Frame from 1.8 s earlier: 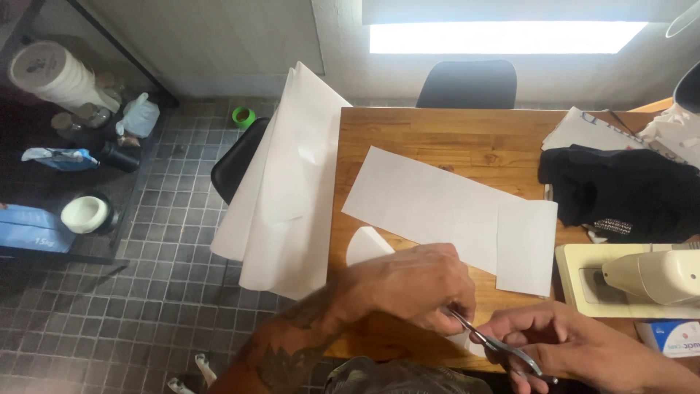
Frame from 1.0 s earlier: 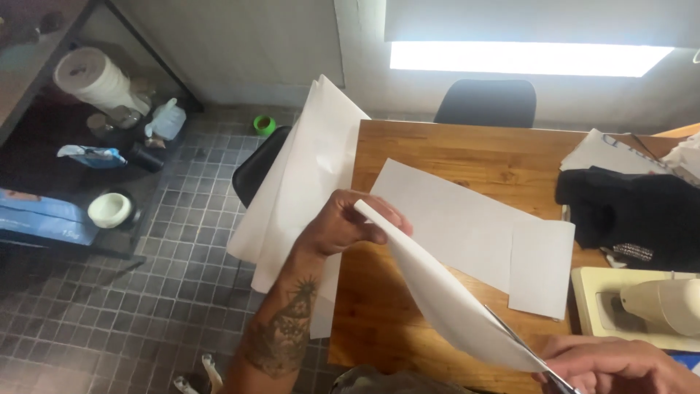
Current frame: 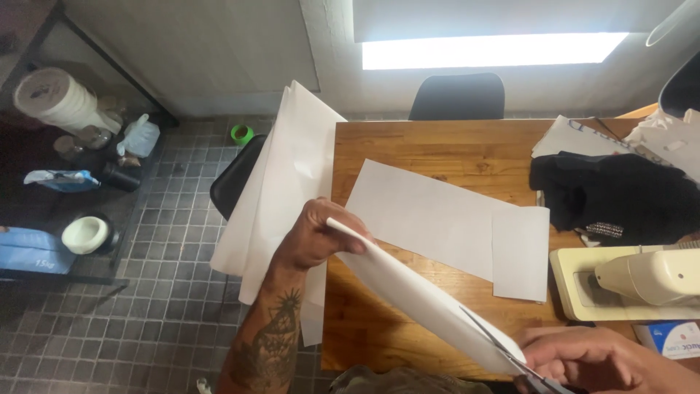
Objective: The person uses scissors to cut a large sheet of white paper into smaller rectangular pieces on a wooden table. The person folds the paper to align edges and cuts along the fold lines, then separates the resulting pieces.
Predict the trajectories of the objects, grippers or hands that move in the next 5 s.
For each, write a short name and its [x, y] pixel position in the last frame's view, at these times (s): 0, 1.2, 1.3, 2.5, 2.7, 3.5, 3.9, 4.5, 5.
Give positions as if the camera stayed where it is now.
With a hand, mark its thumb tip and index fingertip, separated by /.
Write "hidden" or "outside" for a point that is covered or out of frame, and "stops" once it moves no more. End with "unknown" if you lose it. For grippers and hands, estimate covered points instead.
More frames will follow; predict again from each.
metal scissors: [514, 360] [510, 370] [510, 370] [507, 366] [504, 365] [494, 353] [495, 359] [495, 358] [506, 342]
folded white paper sheet: [424, 300] [416, 308] [416, 308] [421, 312] [420, 312] [424, 318] [428, 322] [428, 324] [419, 300]
left hand: [366, 249]/[368, 240] [360, 266]/[365, 255] [360, 266]/[364, 255] [364, 278]/[371, 264] [363, 279]/[370, 264] [373, 289]/[380, 274] [380, 293]/[388, 276] [384, 294]/[392, 277] [364, 259]/[343, 233]
right hand: outside/[510, 358] outside/[506, 362] outside/[506, 365] [552, 391]/[514, 362] [558, 387]/[517, 360] [544, 377]/[493, 358] [544, 371]/[493, 364] [537, 367]/[493, 367] [539, 365]/[493, 352]

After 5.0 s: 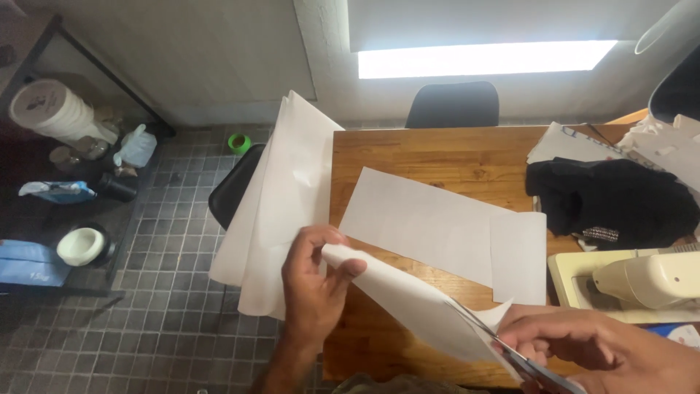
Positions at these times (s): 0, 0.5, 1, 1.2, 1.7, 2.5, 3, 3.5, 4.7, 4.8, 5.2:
metal scissors: [505, 348] [489, 346] [507, 372] [516, 370] [503, 358] [498, 351] [496, 347] [495, 348] [490, 345] stops
folded white paper sheet: [418, 306] [415, 307] [417, 311] [418, 304] [404, 289] [415, 295] [448, 295] [453, 303] [440, 310] [439, 310] [447, 314]
left hand: [363, 266]/[342, 240] [365, 284]/[358, 244] [391, 330]/[403, 284] [395, 330]/[407, 279] [392, 329]/[404, 273] [402, 332]/[414, 274] [410, 336]/[427, 278] [414, 341]/[433, 279] [419, 331]/[439, 280] stops
right hand: [538, 371]/[493, 358] [532, 362]/[479, 354] [559, 390]/[506, 370] outside/[508, 381] [534, 372]/[491, 362] [531, 365]/[485, 355] [529, 362]/[481, 349] [524, 361]/[480, 352] [517, 355]/[469, 345] [515, 356]/[467, 343] [521, 363]/[473, 347]

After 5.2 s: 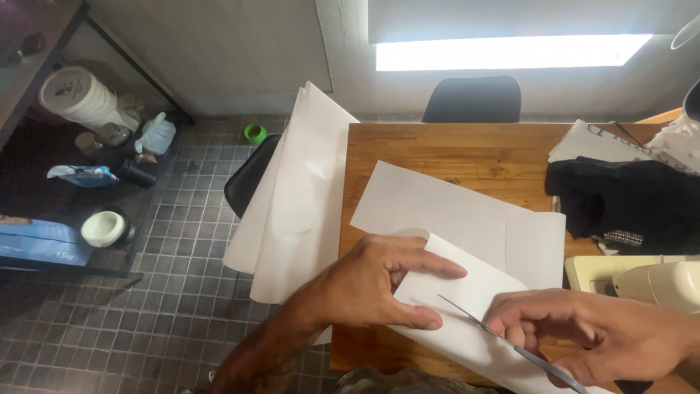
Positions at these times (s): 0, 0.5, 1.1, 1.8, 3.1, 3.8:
metal scissors: [507, 343] [502, 337] [499, 337] [502, 336] [550, 316] [507, 369]
folded white paper sheet: [465, 310] [465, 310] [470, 312] [472, 310] [475, 293] [479, 269]
left hand: [439, 326]/[460, 273] [440, 330]/[463, 276] [446, 335]/[470, 281] [450, 335]/[474, 281] [441, 296]/[458, 236] [448, 349]/[453, 285]
right hand: [540, 363]/[490, 344] [528, 352]/[490, 344] [524, 354]/[479, 337] [535, 357]/[484, 337] [558, 339]/[521, 316] [511, 339]/[502, 324]

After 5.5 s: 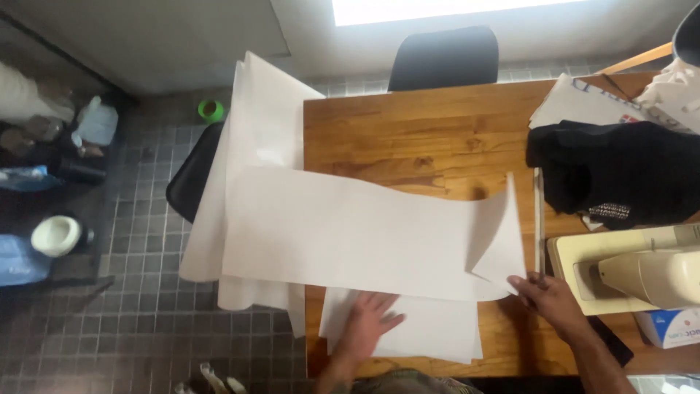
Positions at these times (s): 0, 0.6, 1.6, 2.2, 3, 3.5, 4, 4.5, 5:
metal scissors: [533, 287] [449, 365] [433, 332] [430, 330] [430, 323] [430, 314] [432, 314] [435, 318] [432, 305]
folded white paper sheet: [410, 326] [388, 342] stops
long white paper sheet: [377, 235] [415, 254] [417, 262] stops
left hand: [383, 302]/[382, 286] [406, 295]/[411, 295] [416, 303]/[442, 305] [418, 301]/[437, 309] [423, 305]/[438, 312] [425, 306]/[433, 322] [414, 297]/[426, 309] [412, 297]/[427, 306] [416, 299]/[432, 308]
right hand: [512, 280]/[527, 302] [456, 375]/[442, 358] [439, 348]/[426, 343] [433, 341]/[424, 337] [432, 333]/[425, 335] [431, 325]/[424, 324] [440, 325]/[426, 327] [446, 324]/[436, 332] [440, 311]/[427, 318]

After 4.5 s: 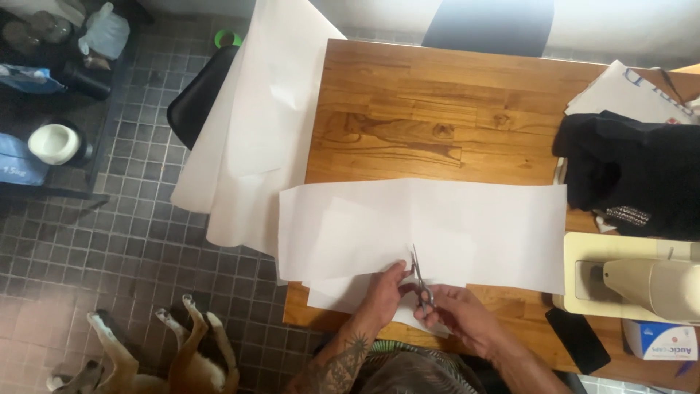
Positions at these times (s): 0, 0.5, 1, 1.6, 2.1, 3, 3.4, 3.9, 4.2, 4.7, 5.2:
metal scissors: [421, 285] [421, 272] [423, 263] [426, 257] [429, 258] [522, 328] [520, 336] [564, 391] outside [557, 385] [555, 376]
long white paper sheet: [419, 232] [418, 229] [420, 227] [421, 225] [417, 216] [420, 273] [406, 266] [422, 292] [417, 300] [421, 314] [433, 328]
left hand: [402, 260]/[415, 271] [406, 263]/[420, 275] [412, 264]/[427, 279] [416, 265]/[432, 276] [413, 269]/[433, 292] [370, 175]/[392, 143] [354, 189]/[363, 169] [350, 213]/[357, 193] [342, 224]/[351, 200] [350, 242]/[362, 215] [354, 262]/[367, 234]
right hand: [431, 293]/[419, 298] [428, 279]/[413, 283] [425, 272]/[415, 274] [428, 267]/[418, 269] [434, 274]/[424, 266] [554, 385]/[492, 332] outside/[488, 334] outside outside outside outside

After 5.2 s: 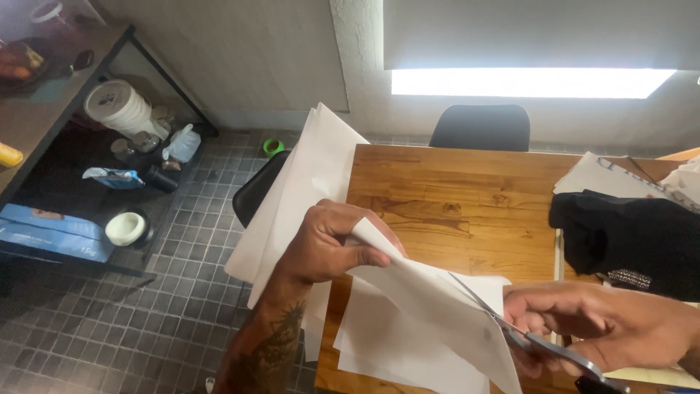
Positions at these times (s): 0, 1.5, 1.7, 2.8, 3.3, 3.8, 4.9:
metal scissors: [516, 332] [529, 329] [527, 329] [529, 326] [548, 336] [538, 333] [528, 340]
long white paper sheet: [437, 301] [455, 308] [454, 309] [459, 312] [461, 316] [463, 317] [459, 335]
left hand: [389, 260]/[396, 248] [408, 275]/[414, 262] [407, 274]/[412, 263] [416, 290]/[404, 247] [410, 302]/[414, 276] [424, 306]/[427, 282] [430, 315]/[435, 295]
right hand: [550, 363]/[530, 357] [572, 354]/[531, 361] [577, 353]/[527, 358] [568, 349]/[521, 352] [582, 374]/[539, 358] [580, 349]/[528, 355] [577, 356]/[537, 369]

